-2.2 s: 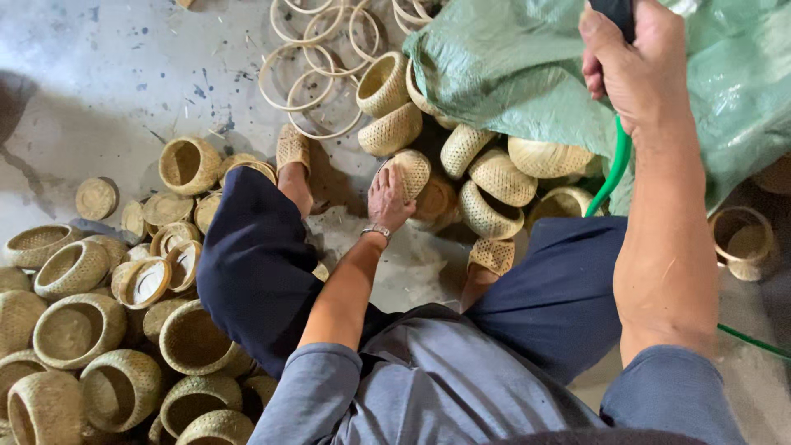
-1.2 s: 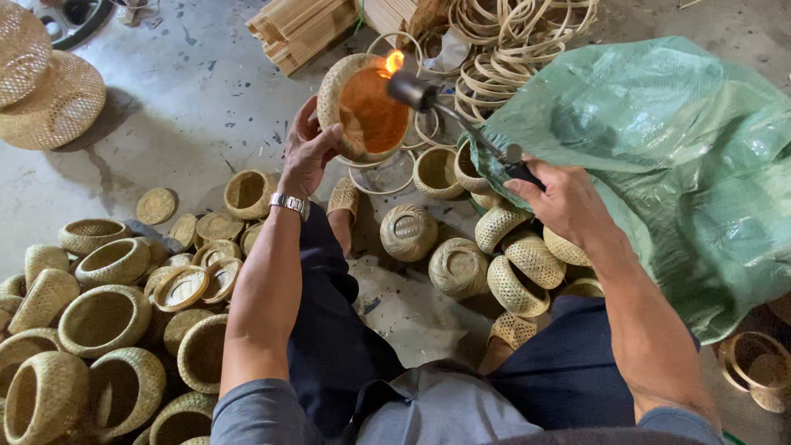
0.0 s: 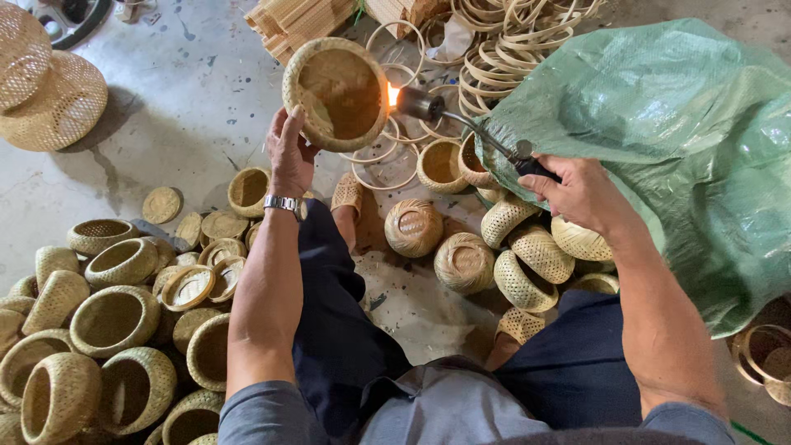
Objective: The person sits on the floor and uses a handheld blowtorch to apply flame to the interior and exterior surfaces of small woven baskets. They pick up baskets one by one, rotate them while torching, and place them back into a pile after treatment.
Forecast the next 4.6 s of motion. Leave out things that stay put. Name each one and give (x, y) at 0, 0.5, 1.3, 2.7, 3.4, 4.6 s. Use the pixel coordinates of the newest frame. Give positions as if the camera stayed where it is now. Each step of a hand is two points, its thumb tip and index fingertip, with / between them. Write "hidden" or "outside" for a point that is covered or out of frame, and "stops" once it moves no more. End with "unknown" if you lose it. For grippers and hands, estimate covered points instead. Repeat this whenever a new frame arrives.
handheld gas blowtorch: (480, 131) (472, 128) (462, 144) (446, 121) (487, 90) (488, 98)
small round woven basket: (335, 95) (358, 126) (368, 109) (370, 105) (402, 143) (446, 155)
left hand: (296, 112)/(301, 98) (316, 113)/(318, 101) (341, 115)/(315, 91) (319, 106)/(328, 94) (352, 119)/(369, 118) (450, 208)/(451, 201)
right hand: (524, 182)/(523, 171) (518, 181)/(518, 159) (494, 189)/(502, 170) (488, 178)/(492, 152) (498, 158)/(519, 161) (500, 155)/(515, 169)

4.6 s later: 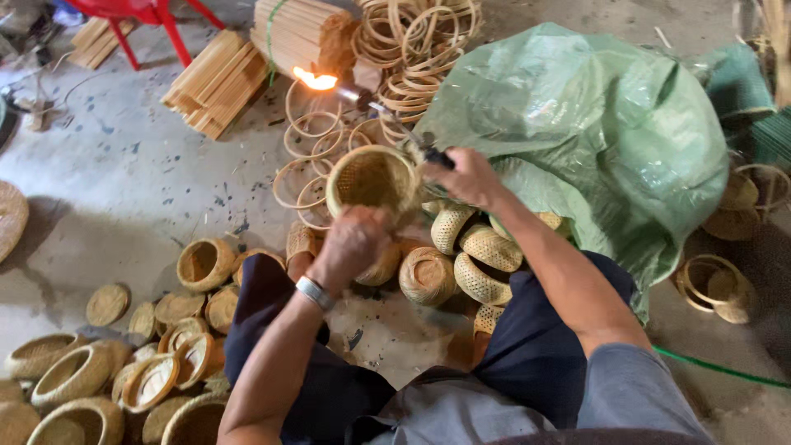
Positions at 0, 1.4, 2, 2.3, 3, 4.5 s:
handheld gas blowtorch: (398, 126) (390, 145) (380, 174) (379, 172) (385, 147) (392, 161)
small round woven basket: (372, 187) (235, 164) (228, 149) (236, 157) (249, 158) (233, 146)
left hand: (389, 234)/(389, 227) (168, 173)/(203, 152) (182, 184)/(204, 155) (190, 186)/(207, 161) (203, 166)/(220, 162) (227, 177)/(234, 169)
right hand: (422, 174)/(441, 182) (457, 171)/(460, 185) (438, 189)/(442, 195) (440, 188)/(438, 189) (441, 175)/(446, 187) (454, 175)/(456, 182)

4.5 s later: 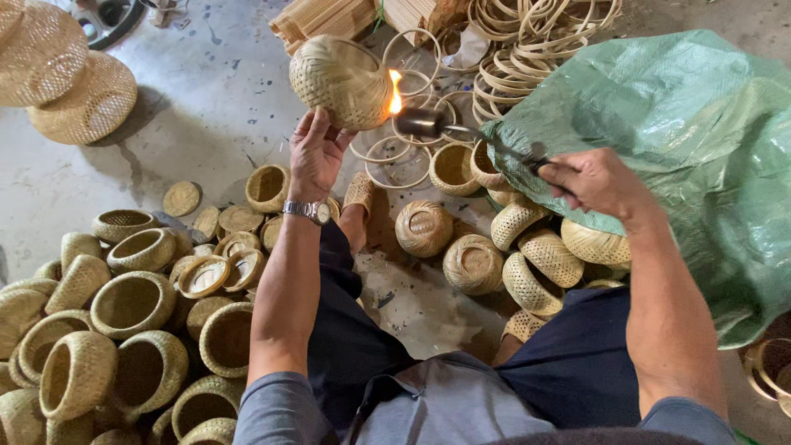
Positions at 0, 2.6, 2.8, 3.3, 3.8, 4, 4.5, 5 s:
handheld gas blowtorch: (482, 138) (553, 108) (547, 103) (530, 101) (508, 119) (487, 129) (466, 136) (461, 135)
small round woven basket: (341, 83) (102, 427) stops
small round woven basket: (473, 265) (473, 265) (473, 265) (460, 251) (379, 135) (338, 131) (316, 121) (316, 95)
left hand: (321, 113)/(329, 108) (462, 243)/(434, 233) (458, 251)/(443, 256) (438, 235)/(447, 237) (338, 125)/(345, 125) (284, 109)/(301, 107) (269, 118)/(291, 105) (271, 115)/(290, 96)
right hand: (544, 169)/(541, 177) (580, 147)/(588, 157) (584, 156)/(591, 161) (577, 156)/(580, 160) (566, 159)/(563, 168) (549, 167)/(548, 180) (526, 172)/(531, 188) (518, 174)/(519, 186)

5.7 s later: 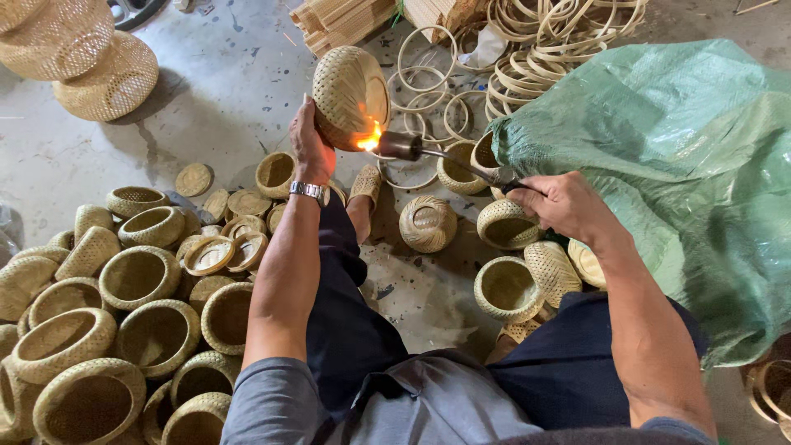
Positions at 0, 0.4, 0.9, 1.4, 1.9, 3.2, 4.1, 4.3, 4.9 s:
handheld gas blowtorch: (460, 162) (489, 133) (479, 146) (464, 147) (487, 134) (486, 126) (492, 112) (520, 79) (552, 74)
small round woven basket: (351, 99) (362, 115) (341, 105) (373, 110) (364, 109) (375, 112) (409, 124) (444, 129) (515, 161)
left hand: (305, 102)/(319, 103) (320, 107)/(329, 120) (288, 109)/(310, 96) (346, 112)/(359, 103) (327, 110)/(343, 99) (383, 162)/(390, 154) (410, 178)/(420, 168) (445, 191)/(452, 183) (501, 166)/(487, 108)
right hand: (515, 193)/(515, 191) (537, 175)/(539, 186) (545, 182)/(550, 201) (528, 183)/(530, 194) (538, 175)/(540, 186) (530, 170)/(536, 169) (517, 162)/(531, 161) (512, 155)/(546, 164) (544, 154)/(570, 154)

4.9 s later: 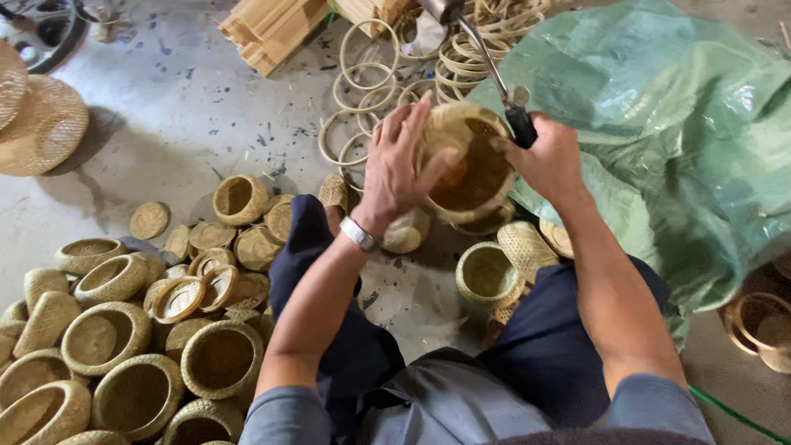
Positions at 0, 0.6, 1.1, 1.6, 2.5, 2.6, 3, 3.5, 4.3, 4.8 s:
handheld gas blowtorch: (488, 62) (503, 56) (428, 118) (438, 125) (430, 132) (437, 127) (435, 112) (428, 128) (429, 112) (435, 104)
small round woven basket: (465, 161) (406, 112) (353, 74) (362, 65) (347, 73) (352, 84) (338, 84) (315, 65) (310, 79) (323, 102)
left hand: (454, 164)/(430, 107) (375, 115)/(377, 112) (346, 107)/(319, 74) (378, 131)/(316, 63) (337, 124)/(294, 66) (334, 127)/(299, 69) (321, 111)/(308, 88) (339, 110)/(277, 79) (315, 109)/(274, 89) (314, 117)/(286, 92)
right hand: (496, 143)/(522, 138) (521, 130)/(526, 141) (474, 163)/(484, 151) (480, 165)/(491, 161) (489, 165)/(496, 174) (491, 164)/(495, 171) (477, 157)/(493, 158) (480, 168)/(497, 169) (478, 163)/(486, 162) (486, 149)/(496, 168)

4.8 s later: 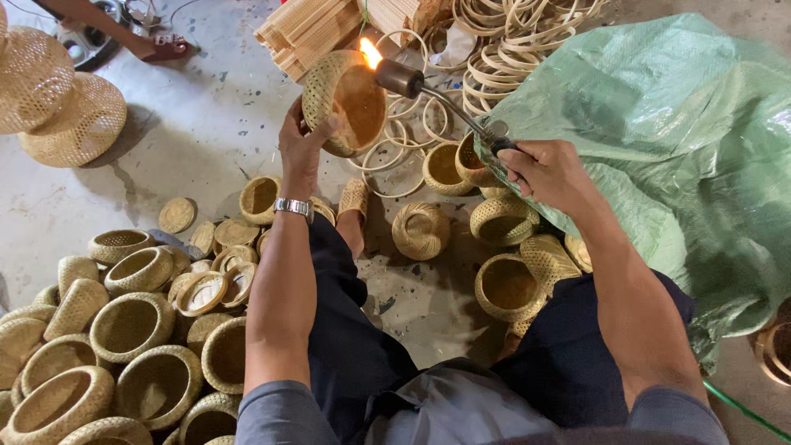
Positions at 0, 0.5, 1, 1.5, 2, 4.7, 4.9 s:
handheld gas blowtorch: (455, 109) (449, 108) (431, 125) (429, 151) (423, 161) hidden hidden
small round woven basket: (345, 103) (340, 112) (346, 110) (351, 110) (361, 119) outside outside
left hand: (335, 118)/(309, 92) (334, 131)/(296, 89) (339, 134)/(313, 99) (350, 141)/(312, 91) (342, 137)/(317, 97) (184, 258)/(134, 254) (225, 217)/(187, 200)
right hand: (504, 155)/(513, 176) (506, 156)/(506, 166) (495, 161)/(496, 172) (477, 176)/(479, 173) (476, 180)/(482, 185) unknown

